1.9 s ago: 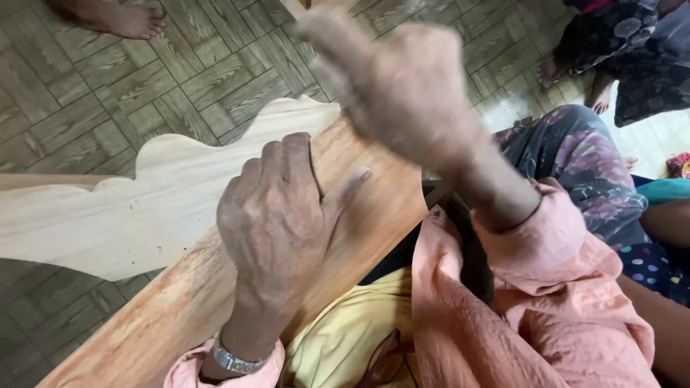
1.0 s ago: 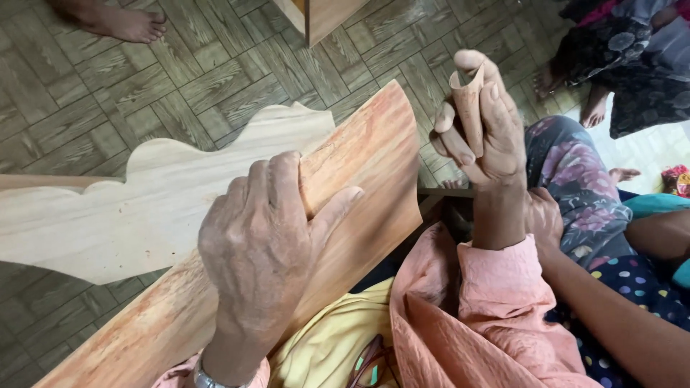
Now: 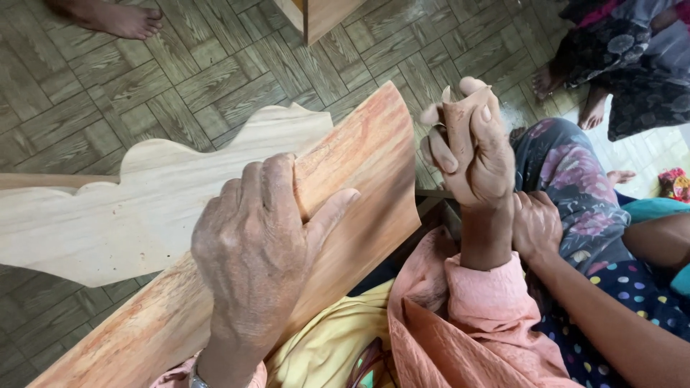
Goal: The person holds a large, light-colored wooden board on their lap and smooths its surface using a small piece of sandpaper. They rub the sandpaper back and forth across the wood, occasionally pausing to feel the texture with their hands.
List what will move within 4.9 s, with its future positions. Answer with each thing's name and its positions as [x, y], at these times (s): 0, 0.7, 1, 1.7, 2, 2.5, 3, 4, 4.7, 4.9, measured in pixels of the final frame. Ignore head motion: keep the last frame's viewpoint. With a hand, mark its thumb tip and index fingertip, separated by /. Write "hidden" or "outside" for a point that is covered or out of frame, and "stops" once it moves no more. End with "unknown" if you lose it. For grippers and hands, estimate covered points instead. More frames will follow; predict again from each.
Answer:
small piece of brown sandpaper: [461, 127] [461, 67] [449, 67] [389, 95] [406, 78] [378, 113] [396, 76] [365, 112] [410, 74] [455, 59]
left hand: [359, 187]/[285, 175] [359, 192]/[288, 169] [361, 190]/[287, 167] [360, 190]/[288, 167] [359, 191]/[290, 169] [360, 191]/[289, 169] [364, 191]/[292, 167] [365, 192]/[298, 168] [361, 191]/[292, 160] [348, 184]/[279, 164]
right hand: [481, 110]/[464, 88] [482, 80]/[472, 4] [432, 82]/[430, 74] [356, 121]/[385, 103] [378, 114]/[384, 94] [349, 129]/[372, 124] [370, 115]/[370, 88] [347, 133]/[349, 125] [373, 94]/[397, 78] [414, 71]/[439, 58]

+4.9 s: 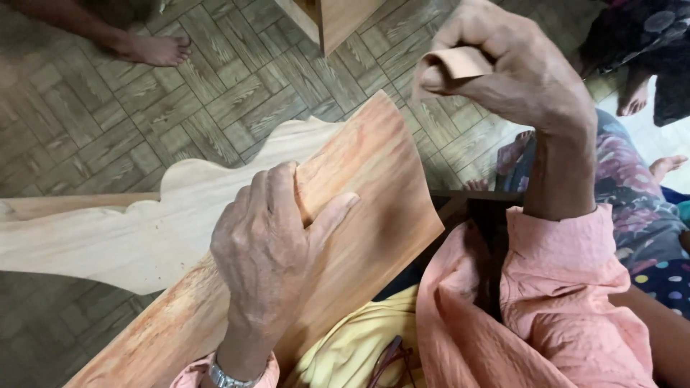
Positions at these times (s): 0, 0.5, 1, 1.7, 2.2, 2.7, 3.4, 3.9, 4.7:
large reddish-tan wooden board: [270, 280] [276, 282] [270, 269] [270, 277] [264, 263] [270, 256] [283, 246] [277, 252] [283, 235]
small piece of brown sandpaper: [457, 65] [393, 105] [337, 168] [370, 93] [310, 165] [392, 153] [397, 131] [374, 129] [378, 130]
left hand: [358, 193]/[291, 178] [359, 189]/[299, 172] [324, 169]/[293, 175] [345, 180]/[279, 174] [275, 156]/[267, 159] [319, 170]/[262, 130] [341, 161]/[292, 124] [340, 162]/[283, 140] [302, 125]/[273, 121]
right hand: [418, 79]/[441, 66] [361, 117]/[378, 109] [328, 141]/[332, 145] [339, 81]/[371, 77] [313, 133]/[307, 142] [370, 153]/[378, 148] [379, 124]/[405, 142] [368, 118]/[385, 120] [376, 125]/[374, 127]

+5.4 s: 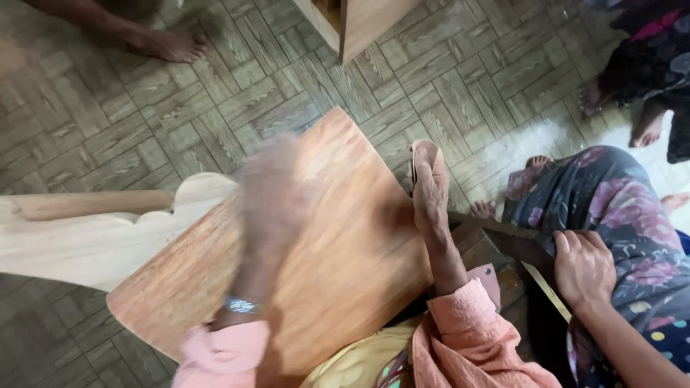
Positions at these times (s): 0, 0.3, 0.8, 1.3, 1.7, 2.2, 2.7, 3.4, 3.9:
large reddish-tan wooden board: [296, 259] [297, 261] [290, 262] [285, 273] [281, 269] [275, 283] [283, 275] [292, 264] [294, 261]
small piece of brown sandpaper: [426, 160] [432, 161] [430, 163] [391, 159] [390, 134] [374, 151] [367, 161] [368, 163] [354, 158]
left hand: [307, 183]/[299, 149] [304, 194]/[282, 175] [314, 179]/[292, 144] [189, 330]/[179, 321] [197, 330]/[174, 330] [170, 320]/[173, 315] [168, 322]/[155, 312] [169, 324]/[162, 311] [170, 322]/[169, 313]
right hand: [424, 149]/[412, 161] [429, 153]/[427, 146] [409, 160]/[416, 148] [373, 165]/[381, 151] [372, 146]/[390, 96] [354, 153]/[363, 139] [350, 177]/[353, 154] [352, 171]/[348, 155] [343, 164]/[336, 158]

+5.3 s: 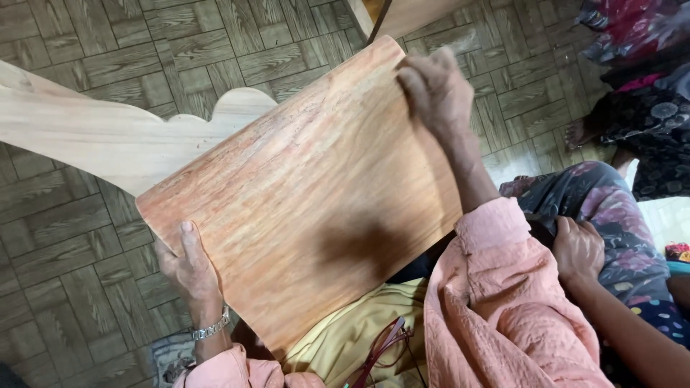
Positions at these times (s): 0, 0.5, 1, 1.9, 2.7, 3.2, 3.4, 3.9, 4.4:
small piece of brown sandpaper: [415, 75] [422, 66] [400, 78] [412, 64] [394, 84] [401, 83] [414, 73] [405, 83] hidden
left hand: [186, 225]/[181, 224] [184, 226]/[173, 216] [182, 225]/[172, 216] [181, 227]/[180, 229] [182, 227]/[183, 241] [187, 225]/[185, 232] [185, 232]/[185, 244] [187, 230]/[182, 235] [180, 229]/[169, 215]
right hand: [400, 69]/[402, 72] [405, 60]/[409, 61] [382, 75]/[389, 71] [397, 61]/[407, 73] [378, 81]/[385, 77] [383, 81]/[394, 62] [399, 62]/[401, 73] [394, 75]/[404, 83] [373, 61]/[399, 62]

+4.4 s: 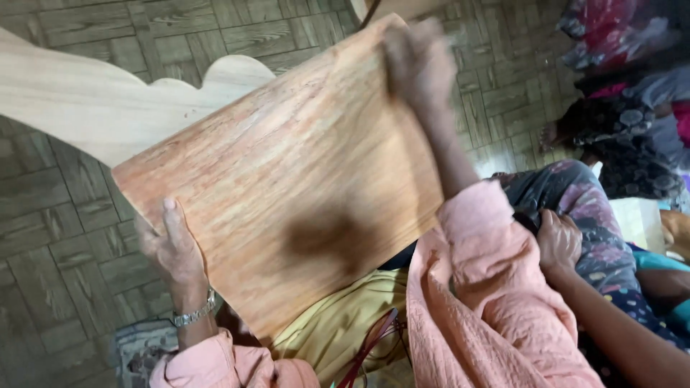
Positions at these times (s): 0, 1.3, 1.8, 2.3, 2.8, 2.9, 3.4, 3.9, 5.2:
large reddish-tan wooden board: [302, 175] [317, 166] [318, 168] [313, 173] [311, 173] [306, 176] [325, 172] [316, 175] [316, 172]
left hand: [166, 201]/[151, 186] [327, 63]/[316, 38] [113, 161]/[115, 133] [116, 161]/[118, 139] [133, 160]/[74, 148] [129, 164]/[78, 153] [97, 179]/[106, 148] [111, 170]/[109, 142] [151, 177]/[125, 181]
right hand: [385, 36]/[409, 40] [431, 107]/[430, 88] [199, 158]/[193, 137] [386, 39]/[386, 53] [135, 44]/[104, 30] [364, 50]/[352, 60] [171, 191]/[149, 170] [336, 134]/[320, 116] [359, 121]/[359, 89]

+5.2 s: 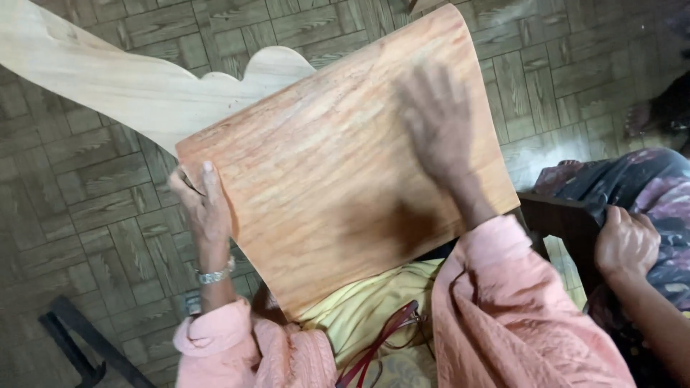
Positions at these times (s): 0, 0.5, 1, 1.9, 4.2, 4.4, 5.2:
large reddish-tan wooden board: [354, 164] [360, 163] [367, 186] [358, 183] hidden [306, 142] [352, 143]
small piece of brown sandpaper: hidden hidden outside hidden hidden [269, 237] [320, 182]
left hand: [207, 165]/[187, 168] [195, 174]/[197, 171] [183, 250]/[195, 250] [58, 315]/[125, 280] unknown
right hand: [397, 112]/[398, 80] [263, 181]/[246, 156] outside [418, 78]/[407, 51] [319, 166]/[328, 117] [276, 258]/[252, 225] [317, 202]/[307, 165]

